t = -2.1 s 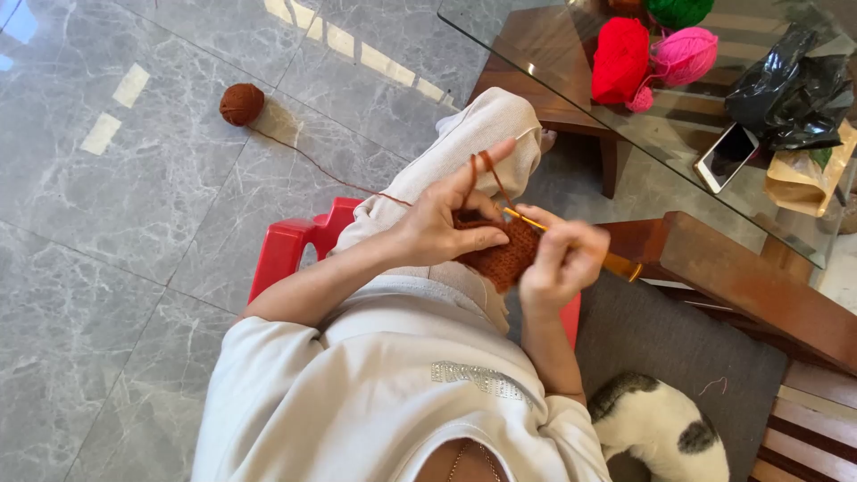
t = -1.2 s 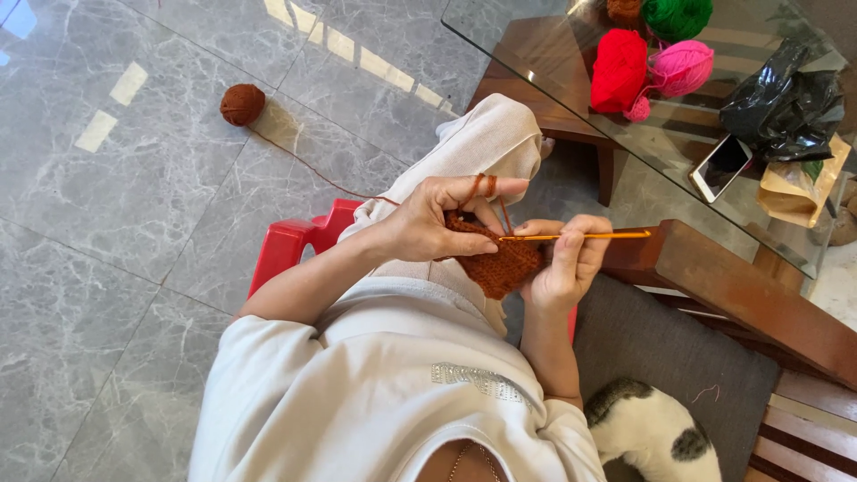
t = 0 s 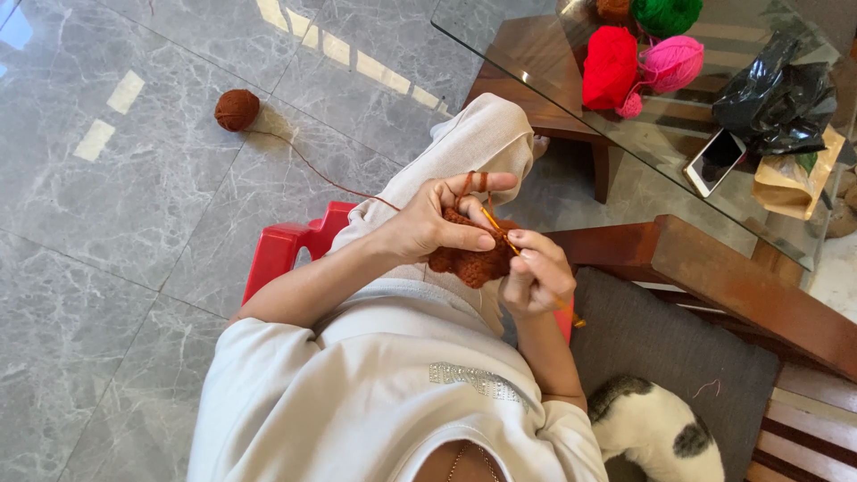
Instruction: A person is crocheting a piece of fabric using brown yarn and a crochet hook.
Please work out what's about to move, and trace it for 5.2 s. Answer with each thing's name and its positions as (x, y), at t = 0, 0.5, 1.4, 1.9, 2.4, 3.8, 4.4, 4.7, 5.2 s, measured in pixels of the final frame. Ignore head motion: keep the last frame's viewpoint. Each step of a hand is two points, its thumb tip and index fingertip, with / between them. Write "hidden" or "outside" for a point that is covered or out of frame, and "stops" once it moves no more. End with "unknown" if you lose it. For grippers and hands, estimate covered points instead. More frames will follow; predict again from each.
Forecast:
orange crochet hook: (526, 260) (569, 252) (612, 274) (561, 257) (535, 252) (582, 269) (578, 270) (574, 269) (539, 231)
brown crocheted fabric piece: (474, 254) (490, 267) (543, 301) (508, 286) (489, 254) (466, 257) (449, 262) (438, 267) (489, 254)
left hand: (496, 247)/(511, 180) (486, 245)/(504, 197) (478, 213)/(451, 223) (479, 219)/(458, 222) (510, 247)/(507, 164) (486, 243)/(512, 202) (477, 263)/(511, 223) (466, 263)/(506, 237) (509, 236)/(512, 186)
right hand: (514, 262)/(521, 256) (571, 252)/(565, 251) (624, 273)/(608, 271) (563, 256)/(561, 257) (517, 250)/(528, 245) (582, 267)/(571, 265) (566, 269)/(562, 269) (563, 269)/(556, 269) (543, 228)/(535, 231)

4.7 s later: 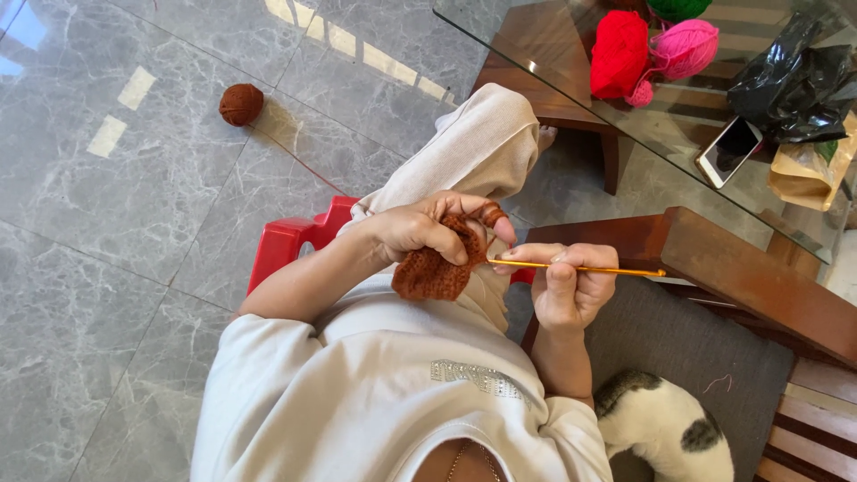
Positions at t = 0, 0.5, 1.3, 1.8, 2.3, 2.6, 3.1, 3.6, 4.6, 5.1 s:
orange crochet hook: (577, 268) (542, 228) (614, 227) (588, 228) (517, 228) (528, 260) (575, 235) (576, 264) (524, 262) (561, 276)
brown crocheted fabric piece: (438, 265) (490, 252) (541, 277) (523, 278) (486, 244) (490, 244) (490, 258) (483, 259) (480, 238) (484, 254)
left hand: (466, 261)/(508, 233) (511, 233)/(514, 181) (444, 227)/(404, 227) (454, 231)/(424, 224) (508, 239)/(501, 149) (509, 247)/(505, 158) (499, 249)/(513, 176) (495, 244)/(514, 181) (508, 247)/(509, 175) (497, 239)/(508, 169)
right hand: (565, 268)/(559, 267) (546, 225)/(538, 227) (622, 223)/(612, 228) (594, 223)/(585, 229) (517, 245)/(515, 248) (512, 246)/(528, 258) (574, 230)/(580, 230) (548, 256)/(566, 265) (503, 242)/(517, 250) (533, 259)/(537, 263)

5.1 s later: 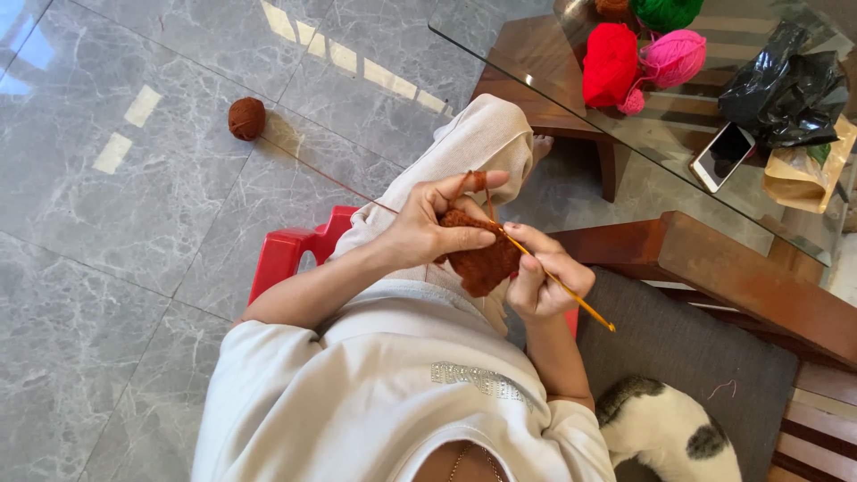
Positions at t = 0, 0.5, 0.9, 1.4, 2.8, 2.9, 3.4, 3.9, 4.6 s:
orange crochet hook: (554, 277) (534, 250) (572, 240) (551, 245) (578, 266) (577, 263) (574, 242) (567, 234) (578, 278)
brown crocheted fabric piece: (479, 257) (478, 263) (510, 274) (498, 266) (469, 265) (469, 267) (478, 263) (476, 266) (483, 260)
left hand: (492, 242)/(502, 175) (498, 246)/(509, 203) (484, 207)/(483, 200) (494, 276)/(516, 175) (484, 254)/(510, 204) (482, 255)/(506, 208) (488, 252)/(508, 204) (486, 252)/(510, 200) (499, 247)/(509, 197)
right hand: (527, 261)/(531, 266) (514, 240)/(529, 245) (562, 237)/(567, 241) (540, 244)/(544, 243) (560, 256)/(560, 262) (561, 255)/(562, 259) (566, 239)/(565, 238) (564, 233)/(559, 230) (559, 270)/(565, 266)

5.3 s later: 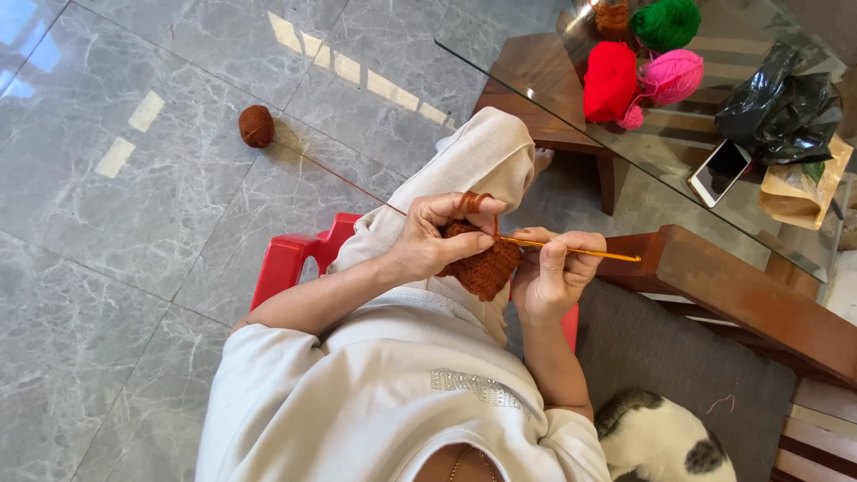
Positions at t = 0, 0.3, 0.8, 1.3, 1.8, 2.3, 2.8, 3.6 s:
orange crochet hook: (568, 249) (569, 243) (571, 261) (564, 253) (560, 264) (553, 244) (522, 267) (583, 272)
left hand: (494, 243)/(499, 205) (494, 244)/(502, 210) (489, 236)/(501, 212) (490, 233)/(505, 201) (497, 247)/(507, 217) (509, 279)/(487, 138) (503, 250)/(479, 159) (494, 258)/(489, 145)
right hand: (558, 246)/(566, 247) (560, 241)/(565, 241) (548, 256)/(557, 257) (548, 250)/(553, 248) (534, 253)/(548, 259) (532, 241)/(548, 244) (503, 251)/(518, 258) (566, 266)/(573, 265)

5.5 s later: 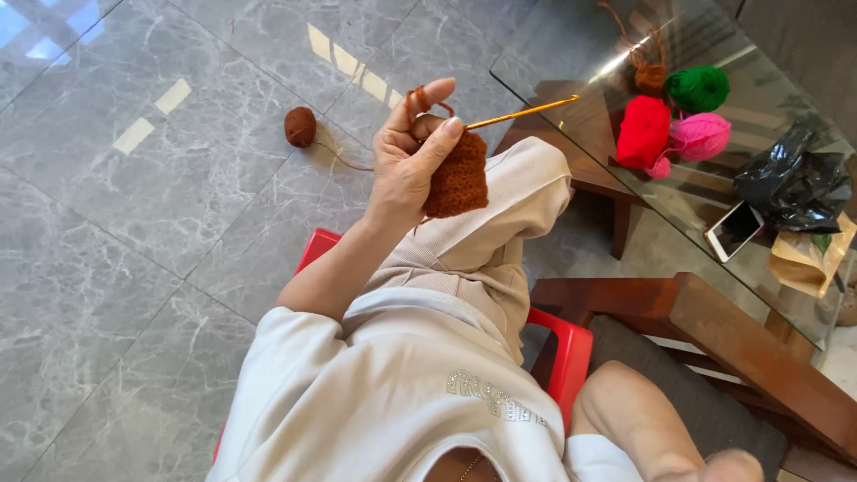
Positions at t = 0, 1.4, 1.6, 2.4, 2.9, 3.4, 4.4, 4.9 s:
orange crochet hook: (520, 114) (577, 254) (578, 255) (587, 267) (563, 286) (601, 269) (545, 291) (604, 306)
brown crocheted fabric piece: (455, 177) (510, 259) (512, 264) (538, 296) (534, 273) (531, 289) (518, 269) (522, 286)
left hand: (456, 124)/(448, 86) (542, 231)/(554, 170) (542, 237)/(555, 179) (523, 298)/(537, 175) (547, 270)/(525, 168) (539, 279)/(539, 183) (536, 271)/(530, 194) (528, 270)/(542, 198)

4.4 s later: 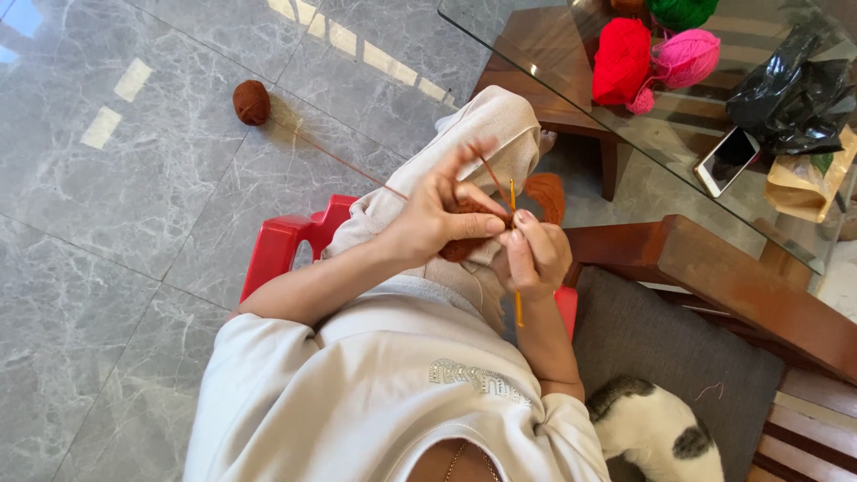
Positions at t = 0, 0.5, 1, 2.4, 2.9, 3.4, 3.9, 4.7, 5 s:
orange crochet hook: (516, 252) (580, 264) (551, 247) (579, 243) (558, 223) (580, 233) (547, 243) (561, 264) (581, 266)
brown crocheted fabric piece: (485, 230) (489, 250) (484, 248) (474, 259) (501, 263) (520, 280) (484, 242) stops
left hand: (504, 231)/(492, 142) (494, 232)/(504, 146) (503, 237)/(505, 154) (492, 235)/(512, 185) (495, 224)/(500, 193) (464, 213)/(436, 216) (506, 230)/(469, 113) (509, 236)/(487, 113) (502, 236)/(502, 134)
right hand: (506, 234)/(505, 236) (555, 256)/(560, 254) (525, 236)/(537, 234) (571, 240)/(569, 237) (553, 223)/(552, 226) (579, 232)/(573, 236) (525, 232)/(532, 228) (544, 255)/(546, 246) (564, 259)/(565, 253)

